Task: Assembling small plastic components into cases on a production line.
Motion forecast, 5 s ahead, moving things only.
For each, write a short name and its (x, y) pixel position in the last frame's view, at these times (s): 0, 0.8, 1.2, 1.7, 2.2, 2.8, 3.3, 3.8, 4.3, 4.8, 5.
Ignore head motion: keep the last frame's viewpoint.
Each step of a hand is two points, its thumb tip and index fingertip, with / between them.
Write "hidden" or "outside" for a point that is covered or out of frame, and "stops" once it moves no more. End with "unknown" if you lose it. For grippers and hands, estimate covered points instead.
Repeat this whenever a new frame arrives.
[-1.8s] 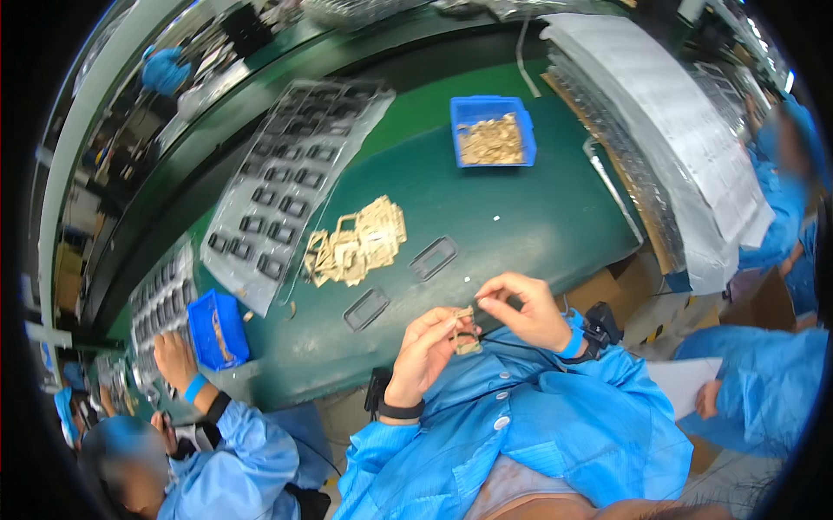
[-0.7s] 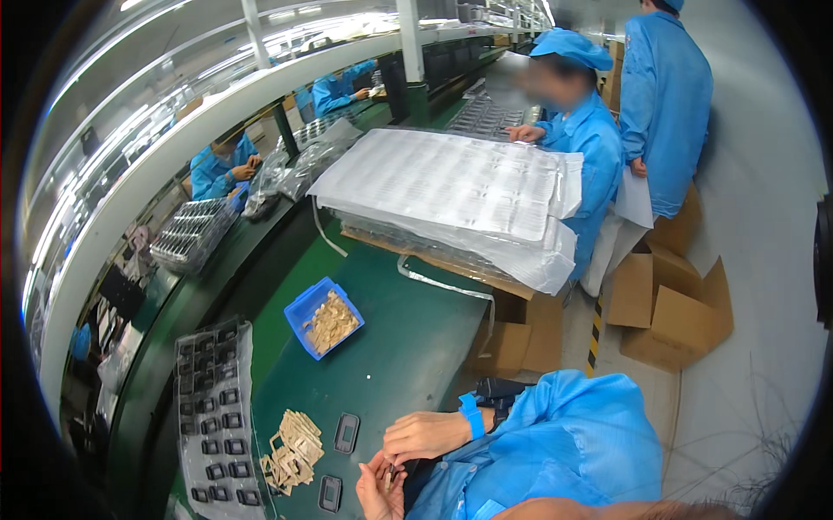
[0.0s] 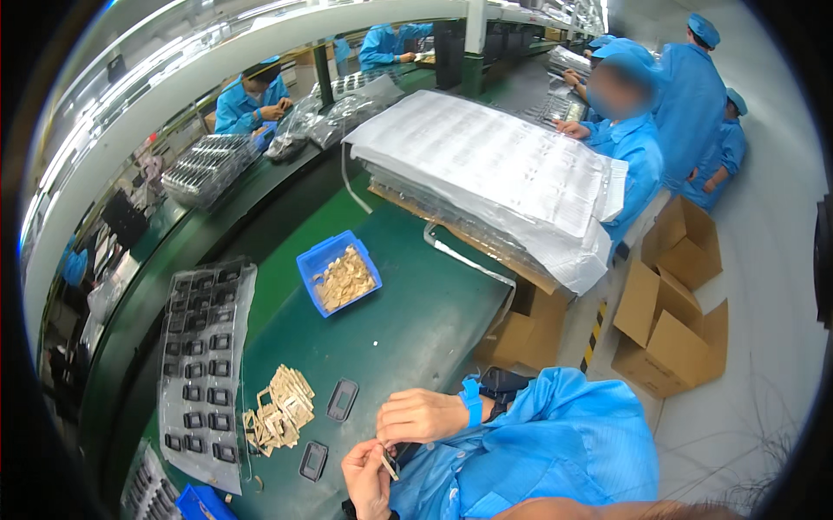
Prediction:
black adhesive frame with tan backing: (389, 464) (390, 451) (394, 459) (394, 454) (395, 451) (355, 461) (374, 455) (367, 428) (369, 436) (378, 438) (380, 439)
tan backing paper piece: hidden hidden hidden hidden hidden hidden (390, 459) (380, 437) (380, 448) (385, 438) (387, 434)
left hand: (381, 445)/(383, 437) (368, 440)/(372, 433) (377, 445)/(383, 437) (375, 443)/(380, 437) (371, 444)/(375, 438) (339, 455)/(338, 445) (355, 448)/(355, 439) (362, 447)/(371, 439) (369, 449)/(378, 442) (376, 451)/(381, 442) (377, 450)/(384, 441)
right hand: (392, 446)/(388, 438) (386, 435)/(383, 428) (384, 440)/(380, 433) (382, 438)/(381, 433) (383, 440)/(381, 433) (364, 273)/(360, 269) (379, 446)/(377, 453) (375, 422)/(375, 428) (386, 442)/(379, 435) (392, 443)/(385, 438) (394, 444)/(387, 439)

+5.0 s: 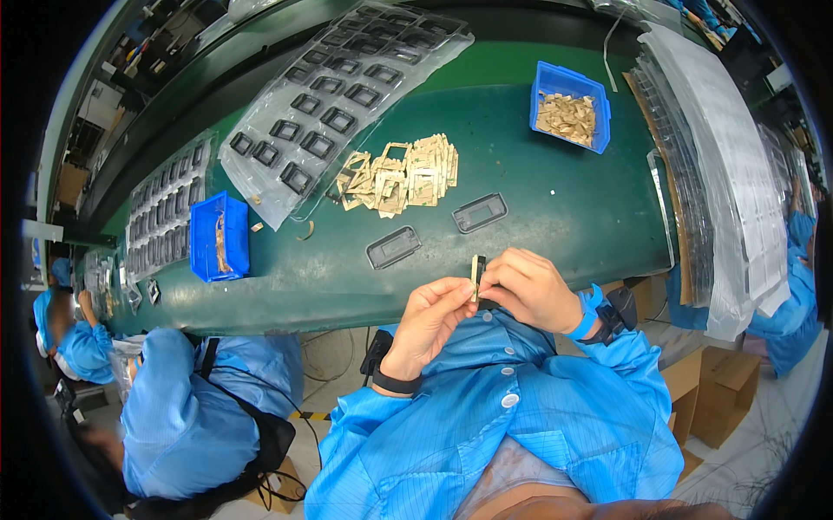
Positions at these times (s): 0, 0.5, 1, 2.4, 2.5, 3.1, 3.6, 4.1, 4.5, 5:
black plastic case: (480, 213) (480, 213) (480, 213) (480, 213) (480, 213) (480, 213) (478, 213) (478, 282) stops
black adhesive frame with tan backing: (478, 279) (454, 264) (491, 334) (499, 330) (498, 329) (495, 337) (517, 274) (492, 287) (483, 288) (482, 287)
tan backing paper piece: (494, 282) (511, 277) hidden hidden hidden hidden hidden hidden hidden hidden
left hand: (464, 287)/(476, 284) (441, 272)/(452, 273) (460, 332)/(474, 333) (468, 328)/(483, 324) (468, 328)/(482, 324) (473, 334)/(482, 330) (461, 234)/(451, 185) (466, 309)/(447, 266) (467, 308)/(450, 282) (468, 311)/(457, 295)
right hand: (486, 295)/(487, 286) (525, 264)/(526, 259) (508, 288)/(508, 281) (583, 111)/(586, 97) (585, 113)/(586, 102) (503, 323)/(505, 315) (531, 267)/(534, 270) (511, 276)/(515, 280) (503, 275)/(508, 280) (503, 277)/(508, 280)

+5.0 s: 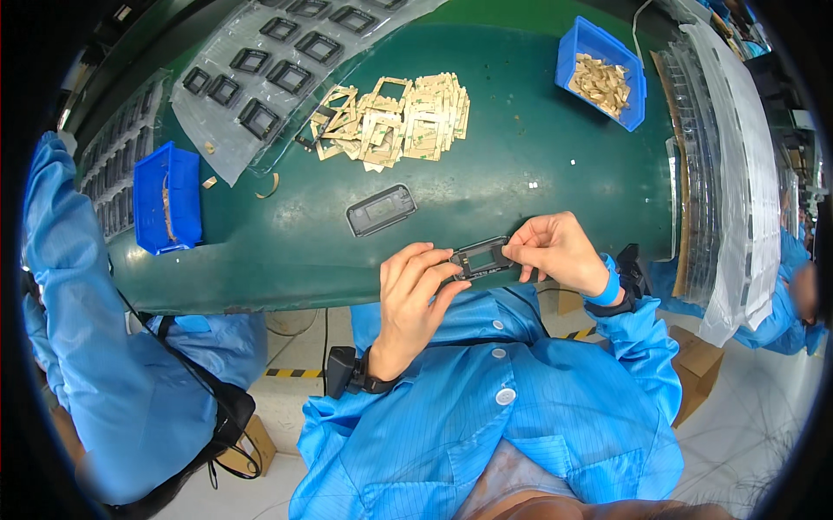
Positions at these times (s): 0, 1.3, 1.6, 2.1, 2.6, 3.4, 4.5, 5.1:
left hand: (463, 286)/(453, 269) (460, 289)/(472, 265) (460, 289)/(471, 267) (460, 289)/(467, 267) (463, 291)/(467, 266) (462, 286)/(465, 263) (463, 284)/(459, 251) (462, 284)/(460, 253)
right hand: (506, 250)/(509, 253) (507, 253)/(511, 256) (506, 252)/(510, 255) (506, 252)/(510, 254) (505, 251)/(512, 253) (521, 248)/(524, 242) (497, 277)/(494, 240) (511, 274)/(502, 226)

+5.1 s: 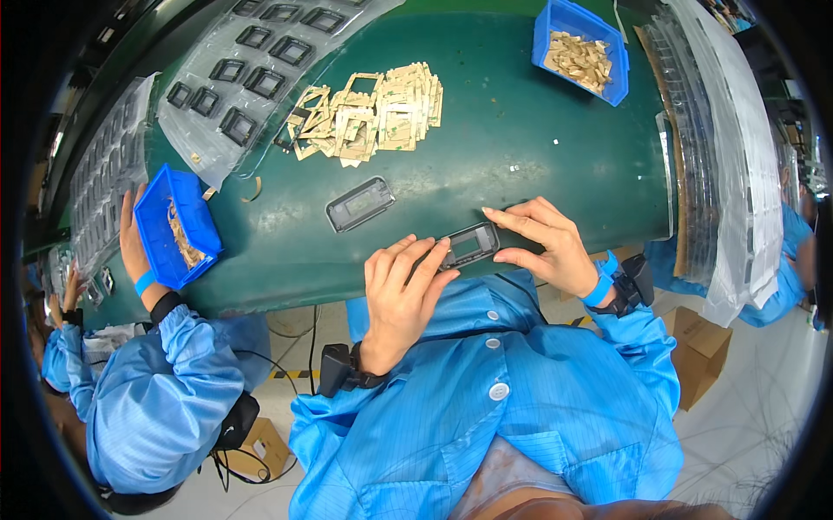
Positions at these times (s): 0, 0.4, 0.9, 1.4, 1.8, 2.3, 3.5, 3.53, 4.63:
black plastic case: (466, 246) (465, 246) (464, 247) (464, 246) (463, 247) (464, 246) (464, 244) (464, 244) (428, 203)
black adhesive frame with tan backing: (466, 246) (465, 246) (464, 247) (464, 246) (463, 247) (464, 246) (464, 244) (464, 244) (428, 203)
left hand: (451, 274)/(445, 242) (449, 275)/(442, 256) (448, 279)/(449, 266) (448, 278)/(459, 263) (445, 274)/(470, 259) (430, 272)/(478, 253) (451, 273)/(453, 243) (450, 273)/(451, 244) (423, 214)/(434, 188)
right hand: (499, 261)/(485, 211) (495, 256)/(482, 216) (493, 254)/(480, 220) (493, 255)/(476, 221) (492, 256)/(474, 221) (493, 256)/(482, 215) (491, 261)/(481, 235) (493, 260)/(483, 235) (444, 229)/(451, 188)

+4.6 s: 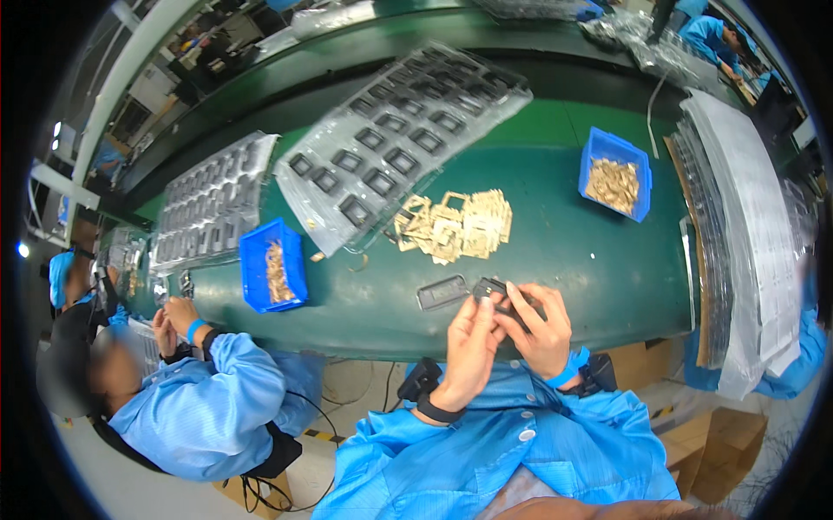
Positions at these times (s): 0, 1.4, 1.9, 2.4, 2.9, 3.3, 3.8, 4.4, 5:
black plastic case: (492, 295) (501, 330) (510, 333) (509, 331) (504, 329) (505, 328) (500, 321) (496, 325) (505, 341)
black adhesive frame with tan backing: (492, 295) (504, 329) (512, 334) (511, 332) (505, 329) (506, 329) (500, 321) (496, 325) (505, 341)
left hand: (487, 302)/(498, 285) (502, 323)/(511, 316) (511, 331)/(518, 324) (510, 331)/(517, 324) (505, 322)/(513, 318) (504, 318)/(511, 315) (498, 316)/(506, 308) (502, 329)/(490, 307) (497, 338)/(497, 318)
right hand: (501, 317)/(510, 285) (528, 333)/(525, 319) (522, 326)/(527, 317) (520, 322)/(525, 315) (520, 337)/(526, 330) (523, 352)/(529, 347) (635, 187)/(632, 166) (508, 329)/(504, 313) (515, 334)/(507, 326)

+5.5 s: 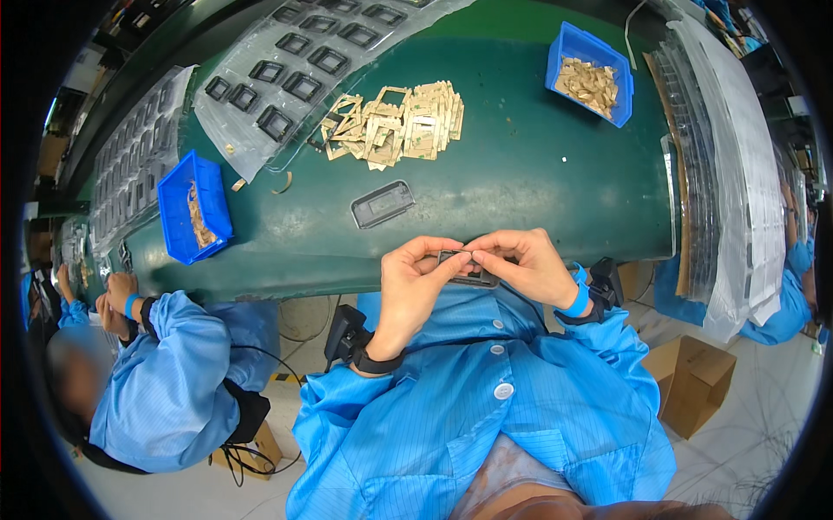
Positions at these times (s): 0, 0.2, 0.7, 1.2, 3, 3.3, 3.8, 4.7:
black plastic case: (469, 268) (469, 268) (481, 260) (466, 248) (465, 238) (465, 240) (469, 239) (471, 243)
black adhesive frame with tan backing: (469, 268) (469, 268) (481, 260) (466, 248) (465, 234) (465, 236) (471, 238) (471, 243)
left hand: (461, 255)/(459, 243) (462, 254)/(460, 243) (462, 250)/(463, 242) (463, 230)/(461, 223) (467, 229)/(468, 220) (466, 230)/(464, 221) (476, 240)/(466, 232) (478, 247)/(466, 238)
right hand: (477, 254)/(466, 248) (476, 253)/(467, 247) (489, 248)/(478, 237) (483, 240)/(471, 233) (501, 248)/(500, 223) (502, 260)/(491, 231) (500, 235)/(505, 224) (495, 237)/(502, 226)

